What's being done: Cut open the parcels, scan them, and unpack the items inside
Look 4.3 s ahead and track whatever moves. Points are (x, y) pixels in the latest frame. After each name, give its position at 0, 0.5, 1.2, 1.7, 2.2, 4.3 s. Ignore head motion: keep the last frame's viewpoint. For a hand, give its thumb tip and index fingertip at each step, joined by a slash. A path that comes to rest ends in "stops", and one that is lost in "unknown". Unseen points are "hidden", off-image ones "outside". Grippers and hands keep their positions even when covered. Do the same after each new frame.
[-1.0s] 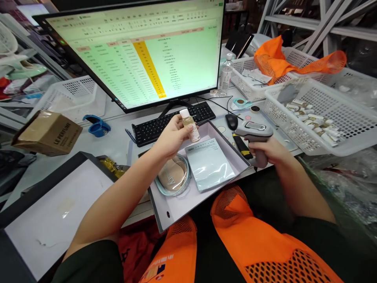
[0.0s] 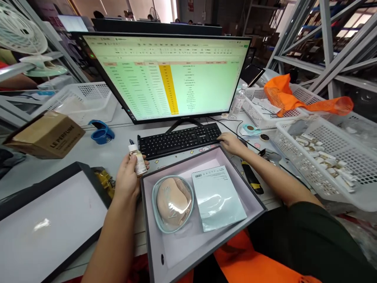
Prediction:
clear oval pouch with blue trim and beige contents: (173, 203) (173, 203) (173, 203) (173, 203) (173, 203) (176, 216)
left hand: (138, 152)/(137, 155) (140, 154)/(138, 155) (139, 154)/(136, 155) (139, 155)/(136, 155) (136, 155)/(135, 154) (178, 212)/(181, 190)
right hand: (221, 142)/(216, 140) (202, 144)/(203, 141) (210, 146)/(207, 139) (193, 139)/(192, 132) (203, 148)/(201, 142) (283, 159)/(279, 148)

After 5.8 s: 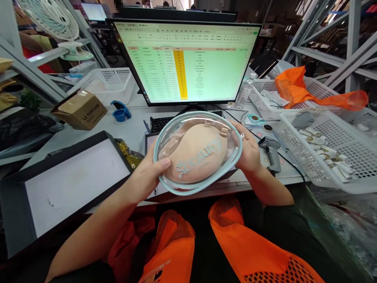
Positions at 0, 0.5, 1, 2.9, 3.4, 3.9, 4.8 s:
clear oval pouch with blue trim and beige contents: (198, 153) (204, 159) (192, 148) (187, 157) (190, 161) (185, 156) (181, 187)
left hand: (170, 158)/(174, 135) (178, 170)/(178, 140) (188, 165)/(174, 136) (189, 170)/(180, 148) (192, 172)/(183, 149) (187, 165)/(174, 141) (172, 198)/(168, 182)
right hand: (230, 129)/(217, 121) (232, 130)/(221, 125) (215, 136)/(212, 134) (197, 160)/(196, 165) unknown

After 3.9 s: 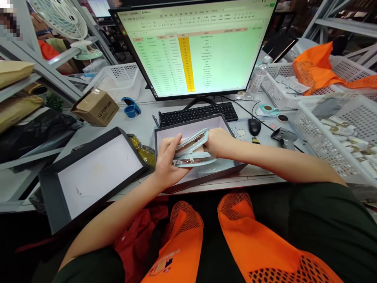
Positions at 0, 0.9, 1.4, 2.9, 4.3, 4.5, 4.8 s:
gray barcode scanner: (285, 138) (285, 138) (276, 138) (256, 167) (265, 156) (251, 155) (238, 154)
clear oval pouch with blue trim and beige contents: (193, 150) (190, 180) (159, 158) (176, 172) stops
flat light blue packet: (217, 165) (217, 165) (217, 165) (211, 159) (190, 99) (193, 98) (188, 99)
left hand: (196, 159)/(182, 135) (182, 191)/(177, 176) (157, 167)/(132, 149) (207, 137)/(202, 141) (182, 128)/(165, 115) (186, 125)/(169, 114) (189, 125)/(170, 115)
right hand: (201, 145)/(204, 146) (192, 181)/(183, 179) (267, 133)/(264, 130) (246, 177)/(248, 185) (252, 165)/(250, 160) (240, 166)/(235, 158) (233, 167)/(228, 163)

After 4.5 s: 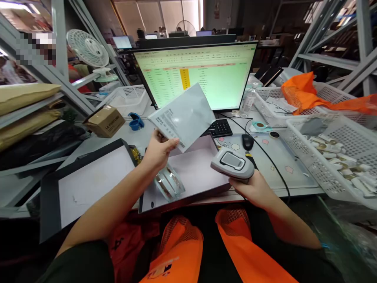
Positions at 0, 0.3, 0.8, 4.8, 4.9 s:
gray barcode scanner: (234, 167) (222, 165) (225, 176) (284, 162) (284, 162)
clear oval pouch with blue trim and beige contents: (169, 183) (169, 183) (169, 183) hidden (289, 231)
flat light blue packet: (183, 118) (180, 118) (186, 138) hidden hidden
left hand: (179, 139)/(166, 129) (182, 138)/(167, 130) (187, 152)/(174, 142) (232, 227)/(246, 211) (238, 222)/(249, 210)
right hand: (227, 177)/(224, 169) (220, 178)/(217, 174) (224, 189)/(217, 181) unknown

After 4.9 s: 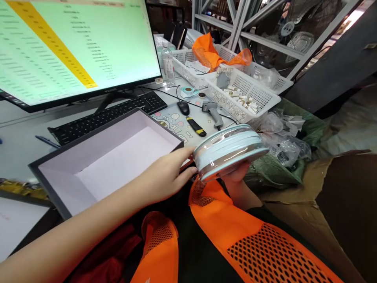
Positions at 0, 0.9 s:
clear oval pouch with blue trim and beige contents: (228, 152) (220, 151)
left hand: (193, 164)/(199, 152) (217, 148)/(207, 149)
right hand: (231, 156)/(213, 152) (220, 166)/(228, 138)

